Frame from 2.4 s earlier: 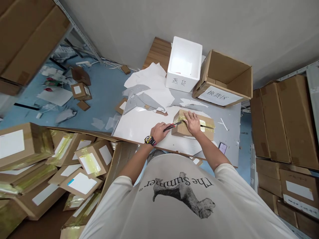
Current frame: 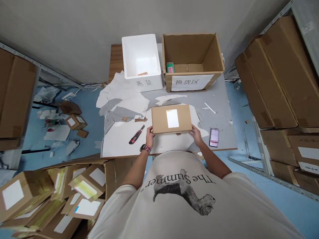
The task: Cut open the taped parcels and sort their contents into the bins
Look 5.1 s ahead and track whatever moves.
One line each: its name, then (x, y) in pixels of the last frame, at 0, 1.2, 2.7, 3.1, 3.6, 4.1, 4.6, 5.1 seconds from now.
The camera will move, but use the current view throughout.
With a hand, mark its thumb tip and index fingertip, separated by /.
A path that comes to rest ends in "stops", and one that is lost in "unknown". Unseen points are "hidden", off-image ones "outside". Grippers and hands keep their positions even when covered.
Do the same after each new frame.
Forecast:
taped cardboard parcel: (171, 119) (174, 127) stops
red and black utility knife: (137, 135) (137, 135) (165, 124) (163, 122) (171, 122) (178, 122) (167, 123) (183, 123)
left hand: (154, 133)/(153, 125) (151, 141)/(151, 133) (160, 135)/(156, 127) (161, 134)/(157, 129) stops
right hand: (191, 127)/(189, 122) (191, 139)/(190, 133) (173, 130)/(164, 125) (168, 131)/(161, 128) (172, 131)/(166, 130) (181, 130)/(175, 128) (171, 131)/(165, 129) (175, 133)/(173, 131)

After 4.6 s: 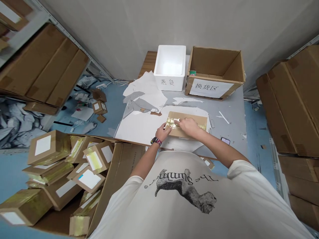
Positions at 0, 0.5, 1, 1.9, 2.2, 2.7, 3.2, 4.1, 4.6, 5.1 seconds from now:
red and black utility knife: (179, 121) (194, 124) (211, 129) (216, 133) (214, 133) (211, 135) (209, 132) (215, 137) (204, 122) (211, 125)
left hand: (171, 127)/(169, 124) (172, 127)/(169, 124) (171, 127)/(168, 125) (170, 127)/(167, 124) (176, 126)/(175, 115) (190, 123)/(192, 114) (191, 122)/(192, 115) (191, 125)/(195, 123) (195, 140)/(199, 128) (194, 139)/(199, 128)
right hand: (183, 124)/(177, 122) (186, 128)/(184, 127) (211, 132)/(205, 129) (223, 137)/(212, 130) (220, 139)/(211, 130) (212, 137)/(207, 130) (212, 137)/(209, 128) (223, 134)/(218, 131) (203, 125)/(206, 119) (209, 121)/(210, 121)

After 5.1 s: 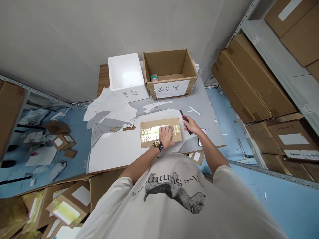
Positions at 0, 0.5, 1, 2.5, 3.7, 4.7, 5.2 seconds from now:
red and black utility knife: (186, 122) (188, 130) (187, 130) (186, 131) (193, 138) (131, 140) (133, 145)
left hand: (174, 142)/(175, 129) (172, 142)/(175, 129) (173, 142)/(174, 129) (173, 142)/(174, 127) (174, 141)/(175, 126) (130, 143)/(133, 141) (129, 147)/(134, 144)
right hand: (180, 120)/(182, 120) (187, 133)/(190, 135) (187, 133)/(190, 134) (185, 134)/(189, 135) (187, 134)/(190, 137) (151, 145)/(150, 133) (152, 145)/(150, 133)

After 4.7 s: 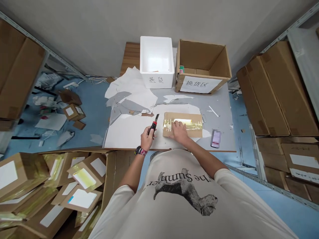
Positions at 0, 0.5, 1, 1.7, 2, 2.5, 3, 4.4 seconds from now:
red and black utility knife: (154, 126) (154, 130) (157, 130) (156, 130) (158, 130) (146, 133) (149, 135) (152, 125)
left hand: (153, 128)/(153, 127) (151, 132)/(154, 130) (153, 131)/(157, 131) (152, 130)/(156, 129) (154, 131)/(157, 131) (143, 135)/(147, 133) (148, 139)/(151, 133) (150, 130)/(152, 123)
right hand: (169, 135)/(170, 123) (170, 135)/(170, 123) (169, 132)/(171, 124) (172, 133)/(172, 130) (171, 132)/(173, 130) (173, 128)/(170, 121) (172, 128)/(171, 114) (172, 126)/(170, 117)

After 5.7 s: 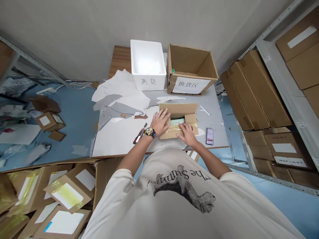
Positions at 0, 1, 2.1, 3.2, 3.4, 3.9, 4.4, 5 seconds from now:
taped cardboard parcel: (178, 121) (174, 127) (175, 127) (174, 115) (175, 114) (176, 114) (177, 113) (175, 112)
small green and white product box: (177, 122) (177, 122) (177, 122) (177, 122) (177, 122) (174, 111) (176, 114) (179, 105)
left hand: (169, 126)/(170, 115) (166, 130)/(166, 129) (162, 142)/(166, 122) (162, 127)/(164, 113) (163, 127)/(164, 113) stops
right hand: (177, 134)/(178, 124) (180, 136)/(178, 135) (188, 136)/(190, 119) unknown

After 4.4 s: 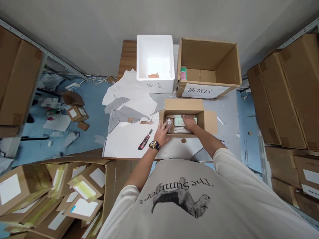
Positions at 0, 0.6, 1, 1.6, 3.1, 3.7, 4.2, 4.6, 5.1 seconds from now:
small green and white product box: (183, 121) (186, 117) (197, 116) (181, 155) (178, 157) stops
left hand: (170, 137)/(171, 125) (170, 136)/(171, 123) (171, 135)/(172, 121) (178, 150)/(177, 139) (177, 154)/(180, 147) (176, 154)/(178, 142) (177, 152)/(178, 139) (173, 150)/(177, 139) (177, 157)/(176, 139)
right hand: (183, 127)/(181, 118) (186, 121)/(187, 112) (189, 119)/(196, 109) (177, 158)/(178, 143) (179, 153)/(182, 149) (182, 150)/(182, 146) (183, 151)/(181, 147) stops

